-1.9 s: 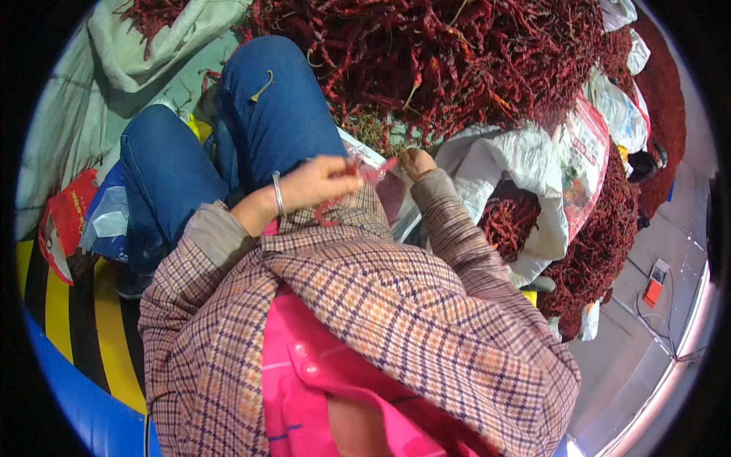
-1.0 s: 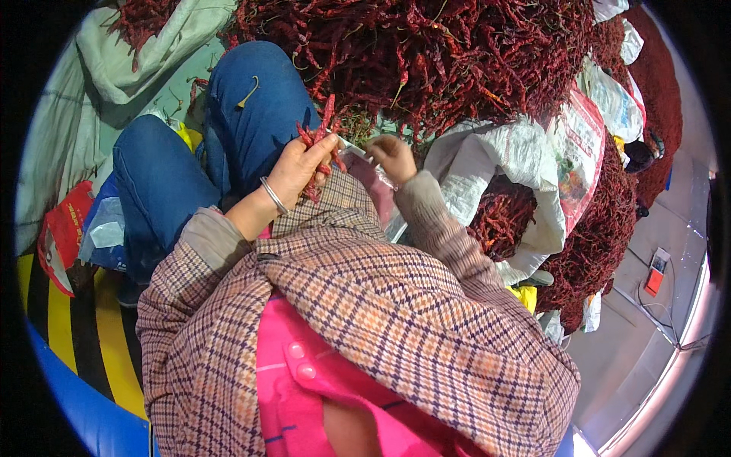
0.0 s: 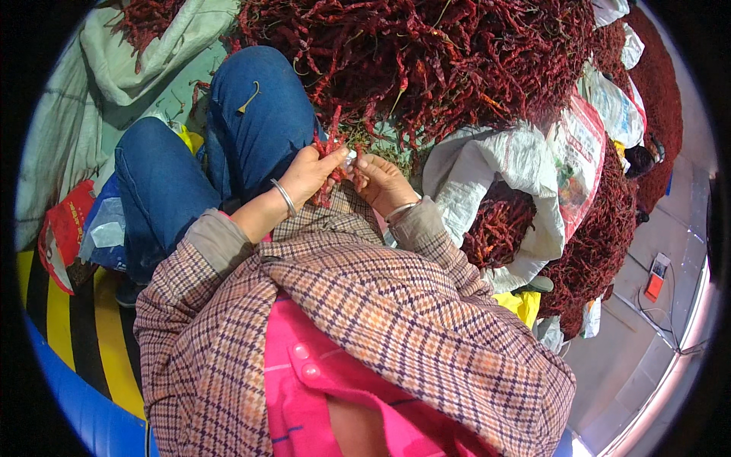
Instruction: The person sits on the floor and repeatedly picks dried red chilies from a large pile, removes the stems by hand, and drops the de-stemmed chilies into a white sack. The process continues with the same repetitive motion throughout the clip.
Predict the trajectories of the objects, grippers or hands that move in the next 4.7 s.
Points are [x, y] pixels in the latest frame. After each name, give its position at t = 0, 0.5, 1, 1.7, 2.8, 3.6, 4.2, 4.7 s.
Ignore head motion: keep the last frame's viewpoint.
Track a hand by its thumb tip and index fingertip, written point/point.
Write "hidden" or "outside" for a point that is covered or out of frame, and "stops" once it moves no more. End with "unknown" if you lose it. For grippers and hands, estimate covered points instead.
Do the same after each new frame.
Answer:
bunch of dried red chilies: [330, 160] [335, 164] [334, 163] [329, 176] [316, 162] [295, 157] [311, 126] [276, 125]
left hand: [349, 146]/[346, 165] [355, 164]/[353, 171] [352, 158]/[353, 165] [352, 180]/[349, 188] [335, 152]/[338, 156] [308, 134]/[312, 136] [320, 125]/[308, 126] [294, 108]/[297, 127]
right hand: [360, 163]/[359, 165] [363, 149]/[356, 153] [371, 146]/[363, 159] [369, 158]/[375, 159] [342, 147]/[338, 144] [357, 139]/[355, 133] [319, 168]/[320, 157] [299, 210]/[301, 204]

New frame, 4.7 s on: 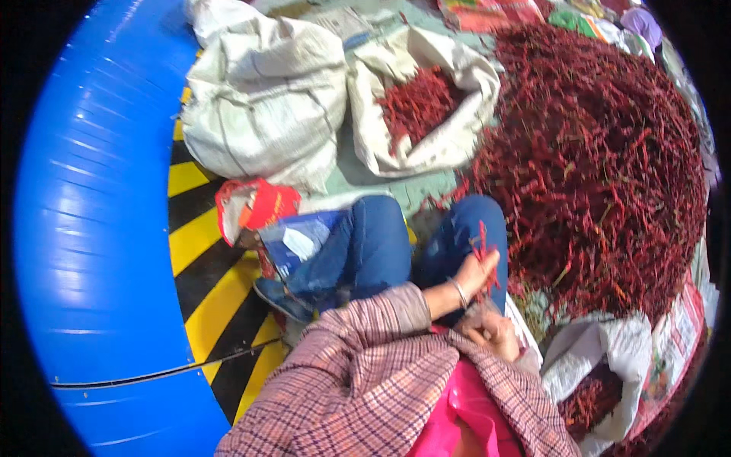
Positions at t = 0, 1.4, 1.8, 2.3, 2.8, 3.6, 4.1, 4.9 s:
bunch of dried red chilies: [483, 260] [500, 287] [500, 317] [489, 289] [494, 288] [492, 291] [499, 290] [500, 292]
left hand: [500, 256]/[495, 269] [510, 289]/[509, 290] [513, 321]/[510, 319] [505, 281]/[498, 292] [510, 295]/[506, 298] [509, 295]/[506, 304] [511, 297]/[509, 295] [514, 297]/[510, 300]
right hand: [477, 324]/[480, 321] [525, 281]/[524, 278] [531, 295]/[524, 311] [527, 279]/[528, 270] [505, 309]/[508, 306] [544, 296]/[538, 299] [515, 302]/[518, 301] [538, 306]/[535, 305]

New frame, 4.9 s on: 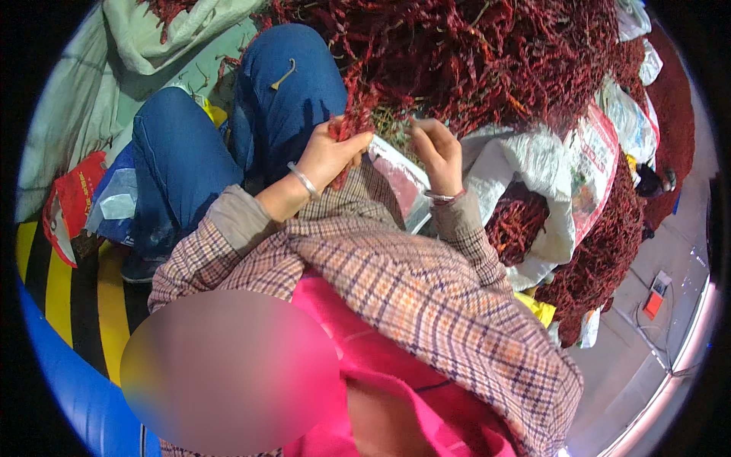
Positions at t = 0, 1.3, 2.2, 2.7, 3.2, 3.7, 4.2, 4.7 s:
bunch of dried red chilies: [348, 134] [354, 127] [342, 136] [350, 137] [330, 135] [338, 136] [336, 132] [357, 139]
left hand: [372, 134]/[368, 140] [373, 138]/[369, 132] [373, 136]/[370, 148] [376, 139]/[374, 140] [357, 138]/[359, 139] [362, 135]/[361, 134] [362, 131]/[363, 129] [379, 147]/[379, 142]
right hand: [411, 137]/[406, 136] [374, 156]/[375, 147] [417, 119]/[419, 112] [378, 157]/[376, 148] [398, 135]/[401, 123] [389, 135]/[389, 123] [396, 117]/[397, 111] [394, 122]/[391, 122]

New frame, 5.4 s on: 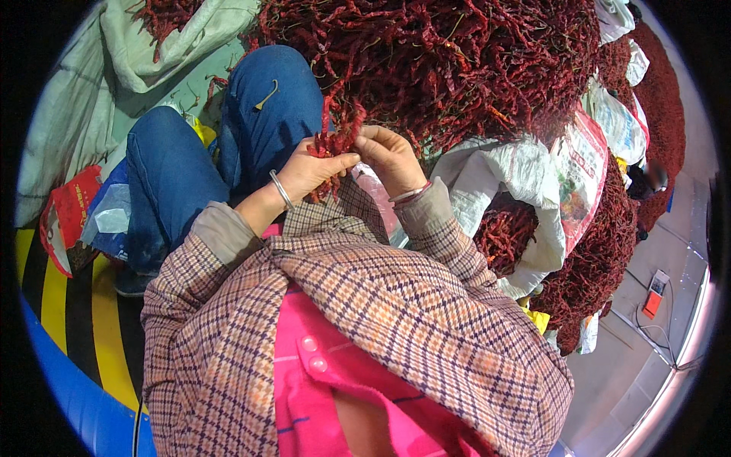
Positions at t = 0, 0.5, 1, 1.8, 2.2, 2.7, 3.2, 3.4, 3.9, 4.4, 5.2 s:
bunch of dried red chilies: [331, 152] [321, 147] [306, 149] [307, 144] [313, 140] [334, 158] [308, 150] [305, 153] [305, 148] [307, 148] [338, 126]
dried red chili: [354, 126] [497, 178] hidden hidden hidden hidden hidden hidden hidden hidden hidden
dried red chili: hidden hidden hidden [387, 120] [366, 143] [346, 152] hidden hidden hidden hidden hidden
dried red chili: hidden hidden hidden hidden hidden hidden hidden hidden [384, 96] [408, 94] [387, 80]
left hand: [355, 157]/[356, 153] [342, 136]/[348, 146] [325, 139]/[330, 143] [323, 131]/[331, 136] [338, 140]/[341, 140] [357, 175]/[351, 148] [327, 152]/[334, 139] [325, 154]/[329, 145] [325, 147]/[330, 144] [329, 144]/[334, 147] [355, 135]/[354, 133]
right hand: [364, 139]/[359, 133] [505, 186]/[496, 180] [369, 119]/[365, 103] [403, 109]/[397, 105] [383, 132]/[384, 124] [349, 152]/[352, 147] [377, 140]/[376, 132] [363, 128]/[366, 115] [398, 117]/[403, 112] [411, 112]/[398, 107] [381, 114]/[372, 109]

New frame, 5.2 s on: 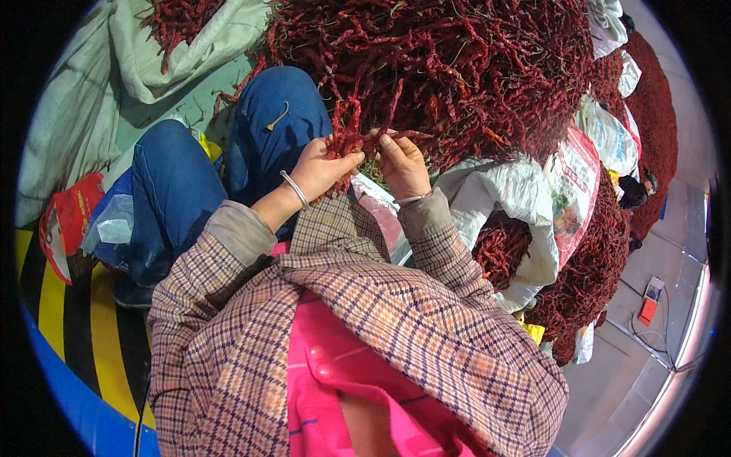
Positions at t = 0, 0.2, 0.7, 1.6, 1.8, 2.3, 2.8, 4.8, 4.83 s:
bunch of dried red chilies: [345, 149] [344, 151] [379, 231] [361, 210] [363, 205] [341, 176] [320, 173] [353, 184] [352, 185]
dried red chili: [393, 105] [383, 107] [377, 124] hidden hidden hidden hidden hidden hidden
left hand: [362, 157]/[360, 156] [359, 162]/[358, 161] [374, 230]/[392, 222] [363, 208]/[366, 204] [367, 233]/[376, 223] [361, 172]/[363, 182] [344, 163]/[345, 172] [369, 194]/[369, 193] [369, 196]/[369, 196]
right hand: [387, 138]/[379, 132] [381, 136]/[372, 136] [377, 139]/[370, 142] [359, 153]/[358, 157] [368, 155]/[366, 159] [463, 202]/[456, 200] [400, 150]/[400, 138] [374, 168]/[375, 179] [371, 167]/[370, 180]

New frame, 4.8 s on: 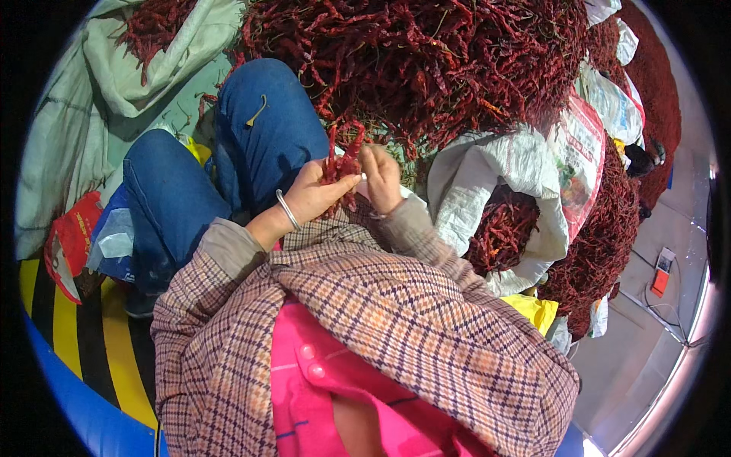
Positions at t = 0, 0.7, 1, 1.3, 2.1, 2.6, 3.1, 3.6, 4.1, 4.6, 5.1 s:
bunch of dried red chilies: [342, 171] [316, 172] [321, 171] [324, 172] [314, 167] [329, 185] [325, 178] [326, 172] [305, 163] [292, 159] [294, 157]
dried red chili: hidden hidden hidden hidden hidden hidden [373, 123] [347, 158] [337, 167] hidden hidden
left hand: [360, 182]/[361, 181] [340, 171]/[344, 164] [346, 169]/[348, 162] [347, 169]/[347, 164] [337, 157]/[344, 161] [353, 184]/[357, 183] [350, 171]/[351, 175] [348, 171]/[348, 167] [316, 145]/[321, 150] [310, 146]/[314, 146] [313, 145]/[318, 145]
right hand: [362, 151]/[363, 164] [368, 127]/[372, 117] [380, 148]/[379, 142] [357, 179]/[351, 168] [353, 181]/[346, 180] [369, 135]/[367, 123] [373, 147]/[376, 139] [355, 188]/[358, 179] [353, 179]/[355, 177] [348, 130]/[360, 121] [378, 137]/[371, 138]

